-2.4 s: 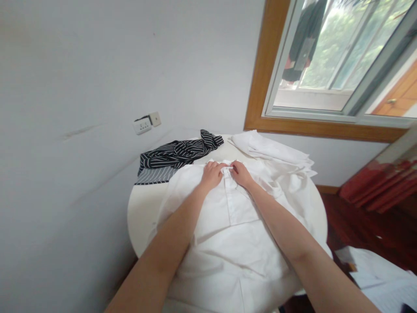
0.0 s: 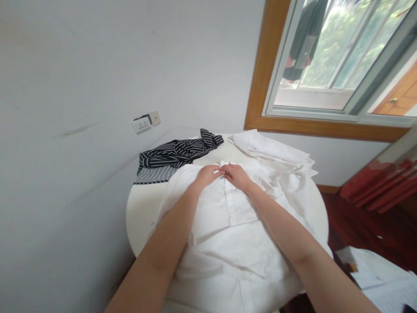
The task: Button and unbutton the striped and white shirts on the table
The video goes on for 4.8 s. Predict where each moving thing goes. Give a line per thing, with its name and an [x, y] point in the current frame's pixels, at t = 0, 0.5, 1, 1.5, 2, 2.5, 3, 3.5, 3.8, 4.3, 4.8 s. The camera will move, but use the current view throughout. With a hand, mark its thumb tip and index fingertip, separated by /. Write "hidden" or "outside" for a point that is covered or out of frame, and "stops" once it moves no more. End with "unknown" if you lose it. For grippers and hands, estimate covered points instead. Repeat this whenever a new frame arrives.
white button-up shirt: [231, 230] [230, 230] [230, 228] [229, 229] [230, 227] [228, 223] [228, 221] [229, 223] [227, 224] [228, 225] [228, 221]
left hand: [223, 172]/[221, 173] [223, 170]/[222, 173] [220, 170]/[221, 173] [219, 169]/[220, 173] [217, 166]/[218, 164] [224, 176]/[228, 175] [225, 177]/[226, 176] [226, 178]/[225, 178] [225, 178]/[226, 178] [222, 177]/[220, 177] [224, 188]/[227, 188]
right hand: [224, 175]/[221, 171] [226, 174]/[223, 172] [225, 175]/[222, 172] [225, 175]/[222, 174] [229, 167]/[231, 166] [231, 158]/[232, 158] [232, 158]/[233, 157] [229, 164]/[226, 159] [229, 184]/[224, 175] [232, 180]/[233, 179] [232, 170]/[231, 170]

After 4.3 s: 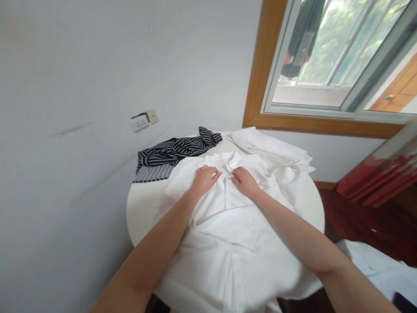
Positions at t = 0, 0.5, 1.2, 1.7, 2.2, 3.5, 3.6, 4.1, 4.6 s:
white button-up shirt: [228, 222] [228, 217] [228, 218] [229, 218] [228, 219] [232, 225] [233, 225] [231, 227] [232, 231]
left hand: [221, 174]/[219, 175] [223, 185]/[227, 186] [225, 189]/[225, 188] [225, 190]/[225, 189] [221, 182]/[218, 187] [231, 197]/[227, 194] [235, 213]/[229, 207] [184, 196]/[181, 194] [204, 197]/[214, 193]
right hand: [231, 178]/[232, 177] [231, 167]/[230, 167] [230, 165]/[230, 165] [228, 171]/[229, 171] [229, 192]/[221, 185] [256, 199]/[252, 199] [252, 196]/[247, 190] [240, 192]/[239, 180] [236, 198]/[227, 190]

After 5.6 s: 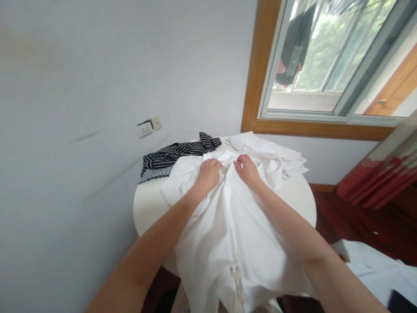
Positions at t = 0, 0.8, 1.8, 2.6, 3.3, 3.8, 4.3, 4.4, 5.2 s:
left hand: [217, 170]/[221, 168] [225, 180]/[228, 178] [223, 180]/[226, 179] [224, 180]/[225, 179] [224, 181]/[225, 180] [225, 179]/[226, 178] [226, 183]/[226, 178] [228, 185]/[229, 180] [228, 184]/[231, 182]
right hand: [237, 162]/[237, 163] [238, 165]/[238, 166] [224, 182]/[224, 181] [227, 182]/[228, 185] [224, 177]/[229, 186] [227, 174]/[229, 184] [235, 168]/[239, 176] [236, 168]/[240, 174] [243, 163]/[245, 166]

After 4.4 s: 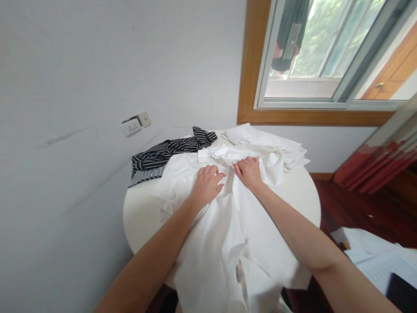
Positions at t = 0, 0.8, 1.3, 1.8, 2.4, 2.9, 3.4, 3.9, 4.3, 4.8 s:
left hand: [226, 184]/[227, 178] [226, 184]/[229, 181] [227, 184]/[229, 182] [227, 184]/[230, 183] [229, 186]/[228, 188] [230, 184]/[229, 186] [226, 179]/[225, 187] [198, 163]/[192, 155] [200, 166]/[188, 163] [208, 158]/[208, 160]
right hand: [234, 164]/[238, 171] [241, 158]/[243, 162] [235, 175]/[226, 171] [234, 186]/[230, 183] [231, 186]/[229, 187] [233, 184]/[233, 188] [235, 189]/[229, 188] [238, 158]/[235, 154] [229, 164]/[236, 153] [222, 157]/[220, 157]

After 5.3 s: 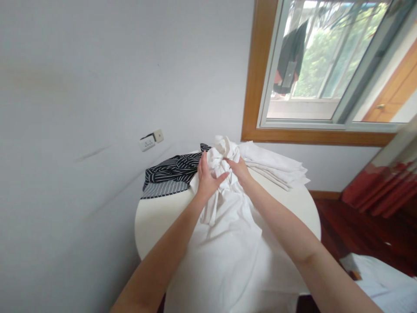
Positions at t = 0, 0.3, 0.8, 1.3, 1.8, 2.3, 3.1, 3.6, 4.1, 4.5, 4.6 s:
white button-up shirt: [225, 224] [228, 217] [186, 201] [160, 172] [163, 184] [164, 188] [157, 186] stops
pale lavender-white collared shirt: [269, 161] [269, 161] [269, 161] [269, 161] [269, 161] [269, 161] [268, 159] [269, 158] [267, 159] [253, 173] [250, 180]
left hand: [226, 172]/[207, 153] [229, 182]/[219, 167] [185, 162]/[187, 151] [176, 159]/[185, 152] [186, 178]/[188, 166] [200, 176]/[201, 163] [190, 170]/[191, 160] [187, 171]/[188, 161] [197, 170]/[198, 158] [216, 176]/[219, 167] [216, 176]/[220, 168]
right hand: [225, 159]/[226, 152] [224, 147]/[229, 140] [210, 150]/[212, 151] [199, 156]/[200, 149] [202, 168]/[202, 162] [251, 163]/[248, 155] [273, 171]/[269, 168] [276, 169]/[276, 170] [265, 161]/[264, 156] [246, 183]/[246, 180] [245, 196]/[244, 193]

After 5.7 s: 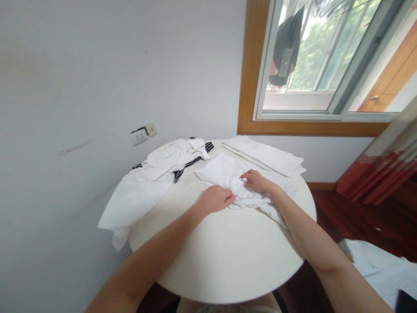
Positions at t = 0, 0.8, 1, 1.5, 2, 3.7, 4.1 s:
pale lavender-white collared shirt: [238, 184] [224, 186] [223, 186] [222, 189] [225, 195] [226, 220] [225, 227]
left hand: [234, 197]/[227, 200] [203, 179]/[200, 179] [207, 185]/[205, 185] [208, 191]/[201, 203] [200, 195]/[214, 187] [201, 169]/[198, 159] [216, 180]/[222, 172]
right hand: [245, 185]/[240, 178] [236, 182]/[228, 180] [240, 183]/[238, 181] [239, 214]/[236, 216] [252, 204]/[246, 205] [243, 166]/[242, 165] [225, 183]/[221, 174]

